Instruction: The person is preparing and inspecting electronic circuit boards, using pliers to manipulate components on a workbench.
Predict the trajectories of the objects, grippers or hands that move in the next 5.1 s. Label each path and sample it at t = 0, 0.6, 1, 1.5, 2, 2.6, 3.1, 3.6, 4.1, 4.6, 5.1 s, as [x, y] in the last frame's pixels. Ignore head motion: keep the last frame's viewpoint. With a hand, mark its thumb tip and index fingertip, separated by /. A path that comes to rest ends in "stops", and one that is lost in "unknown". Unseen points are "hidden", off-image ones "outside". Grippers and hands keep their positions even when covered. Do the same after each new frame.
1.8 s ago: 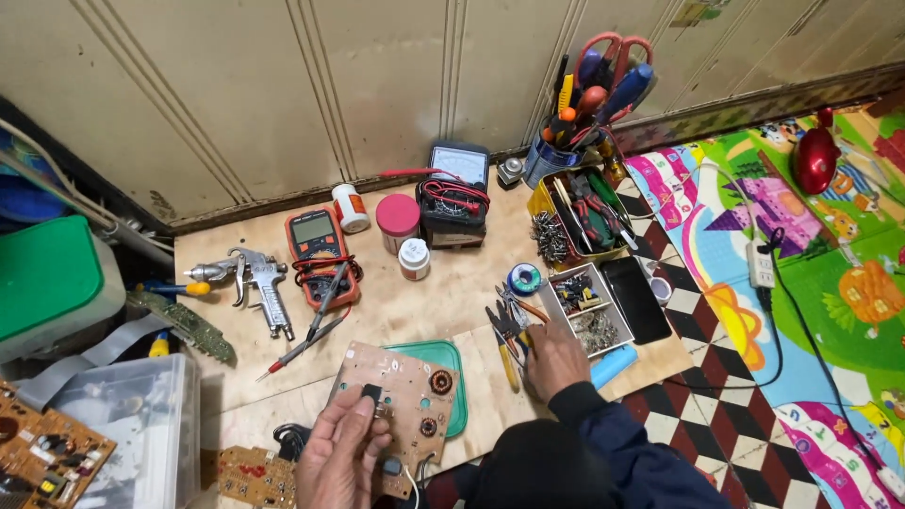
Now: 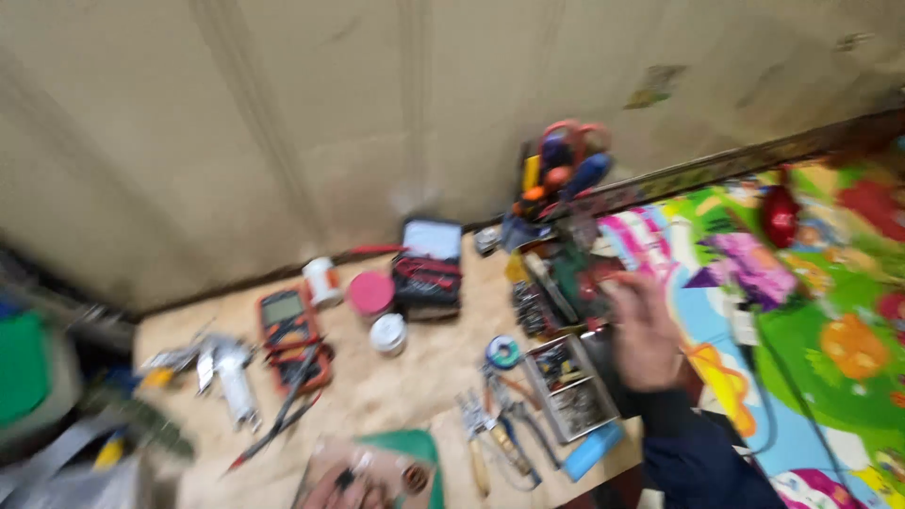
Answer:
small black electronic component: [345, 478] outside outside outside outside outside outside outside outside outside outside
red and black long-nose pliers: [600, 290] outside outside outside outside outside outside outside outside stops
left hand: [352, 493]/[353, 465] outside outside outside outside outside outside outside outside outside outside
right hand: [617, 306]/[612, 284] outside outside outside outside outside outside outside outside outside outside

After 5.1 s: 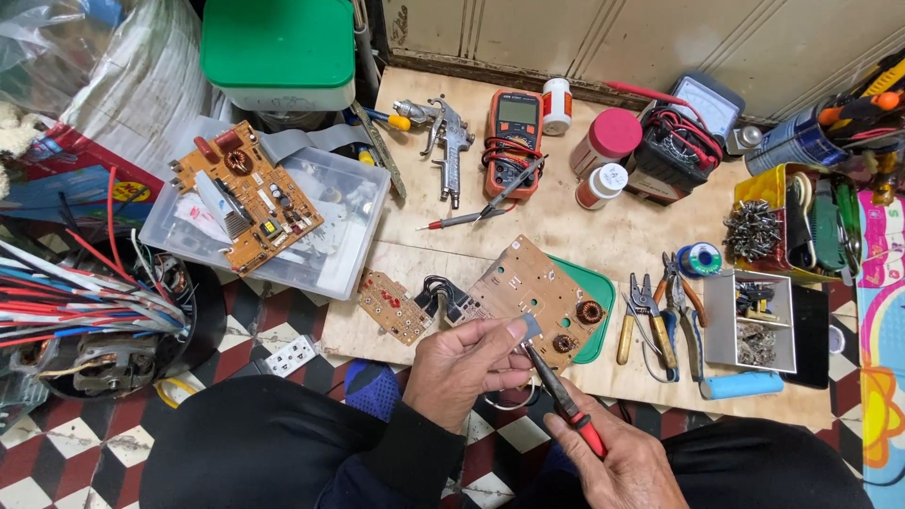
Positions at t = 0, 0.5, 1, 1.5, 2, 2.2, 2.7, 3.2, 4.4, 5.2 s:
small black electronic component: [529, 327] [529, 328] [524, 328] [510, 324] [485, 344] [483, 345] [481, 347] [490, 347] stops
red and black long-nose pliers: [566, 400] [565, 404] [560, 405] [560, 413] [533, 420] stops
left hand: [515, 334]/[523, 333] [515, 334]/[524, 335] [509, 334]/[519, 333] [500, 329]/[504, 320] [474, 351]/[473, 338] [471, 355]/[470, 343] [473, 355]/[468, 344] [482, 357]/[475, 346] stops
right hand: [556, 435]/[559, 393] [556, 436]/[557, 395] [553, 435]/[554, 398] [546, 439]/[537, 434] [520, 440]/[514, 443] [523, 435]/[514, 432] [515, 437]/[508, 448] [519, 437]/[510, 438] stops

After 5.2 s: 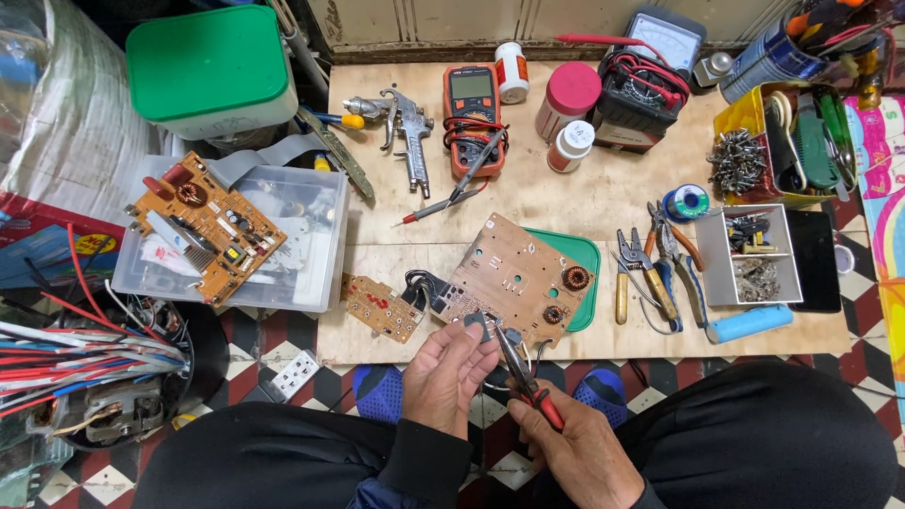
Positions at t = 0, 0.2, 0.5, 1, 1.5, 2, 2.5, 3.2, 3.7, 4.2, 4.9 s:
right hand: [516, 408]/[508, 408] [516, 408]/[509, 409] [519, 406]/[511, 405] [518, 405]/[513, 402] [516, 405]/[509, 399] [517, 406]/[510, 402] [515, 406]/[511, 404] [516, 408]/[511, 407] [516, 409]/[510, 408] [515, 410]/[510, 407] [523, 411]/[502, 433]

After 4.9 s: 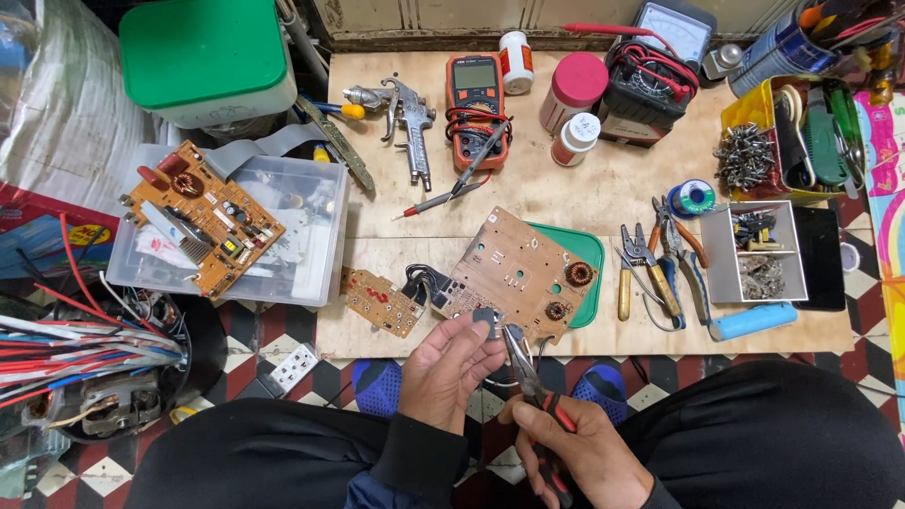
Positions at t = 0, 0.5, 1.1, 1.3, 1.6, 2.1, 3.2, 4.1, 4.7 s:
small black electronic component: [485, 320] [485, 317] [486, 314] [484, 312] [480, 310] [499, 320] [508, 331] stops
red and black long-nose pliers: [537, 397] [537, 398] [538, 397] [537, 396] [556, 391] [566, 380] [552, 409] stops
left hand: [475, 333]/[476, 319] [484, 337]/[480, 320] [486, 334]/[481, 315] [483, 333]/[480, 314] [463, 322]/[473, 301] [482, 323]/[496, 305] [489, 326]/[512, 311] [484, 327]/[505, 306] [489, 330]/[502, 307]
right hand: [525, 406]/[503, 428] [518, 410]/[503, 417] [519, 409]/[502, 417] [517, 408]/[498, 411] [544, 418]/[531, 425] [553, 398]/[537, 399] [548, 432]/[526, 448] [547, 436]/[516, 440] [548, 426]/[521, 443]

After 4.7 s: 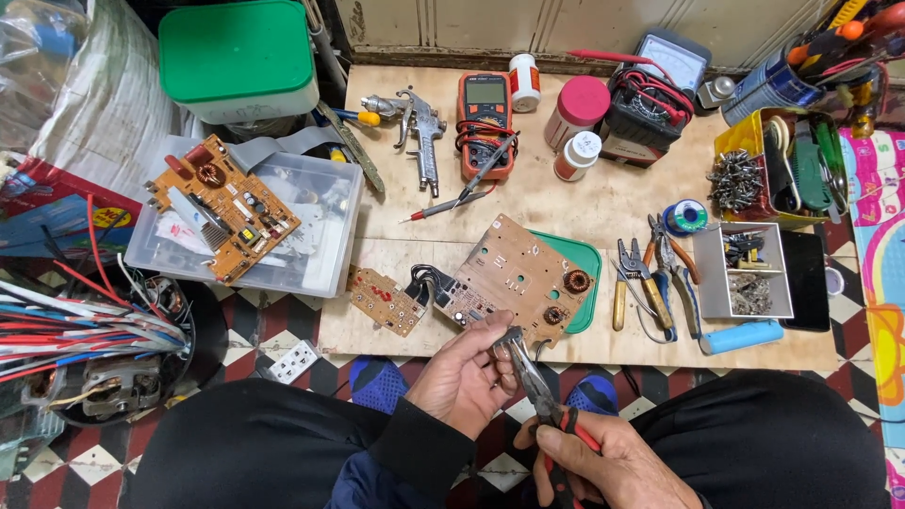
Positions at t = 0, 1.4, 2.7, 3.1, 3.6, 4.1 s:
left hand: [493, 334]/[507, 313] [491, 333]/[512, 322] [499, 338]/[519, 330] [499, 343]/[518, 334] [500, 343]/[518, 335] [492, 334]/[512, 326]
right hand: [547, 430]/[519, 447] [549, 436]/[524, 457] [553, 439]/[544, 472] [554, 446]/[549, 479] [552, 448]/[541, 480] [553, 439]/[526, 458]

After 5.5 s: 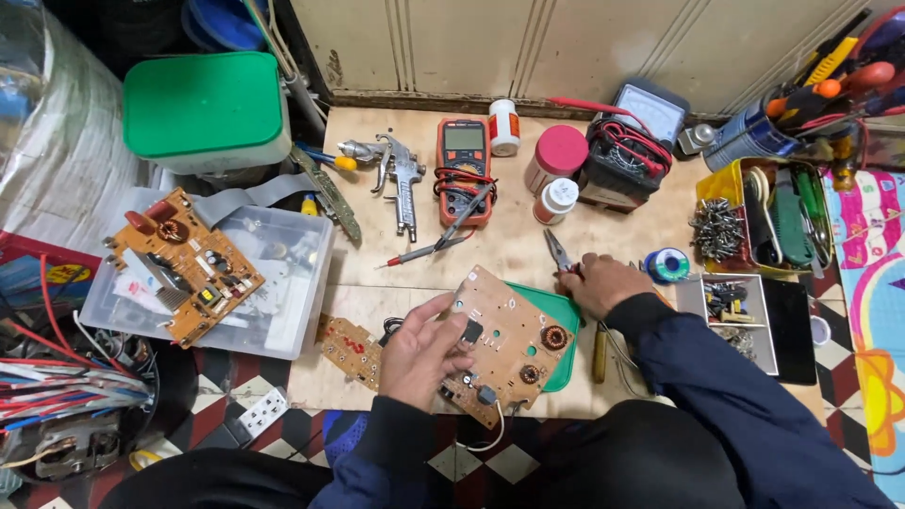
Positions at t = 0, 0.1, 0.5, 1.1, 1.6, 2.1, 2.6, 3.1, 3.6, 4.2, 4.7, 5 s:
small black electronic component: [471, 331] [485, 326] [496, 320] [506, 334] [507, 335] [506, 335] stops
red and black long-nose pliers: [566, 269] [567, 289] stops
brown circuit board with two coils: [502, 339] [502, 339] [502, 339] [487, 348] [489, 347] [488, 347] [488, 348] [487, 350] [486, 351] [481, 354] stops
left hand: [462, 322]/[453, 303] [479, 308]/[467, 289] [480, 294]/[476, 281] [473, 408]/[458, 393] [481, 403]/[472, 390] [481, 401]/[473, 391] [481, 401]/[473, 387] [482, 398]/[481, 378] [485, 395]/[480, 369] [474, 388]/[477, 370] [476, 389]/[476, 385] [479, 381]/[474, 383]
right hand: [569, 273]/[588, 267] [559, 268]/[562, 266] [503, 308]/[494, 307] [516, 328]/[505, 325] [516, 329]/[505, 326] [515, 330]/[505, 326] [514, 332]/[506, 330] [513, 335]/[510, 328] [510, 342]/[506, 330] [512, 351]/[498, 325] stops

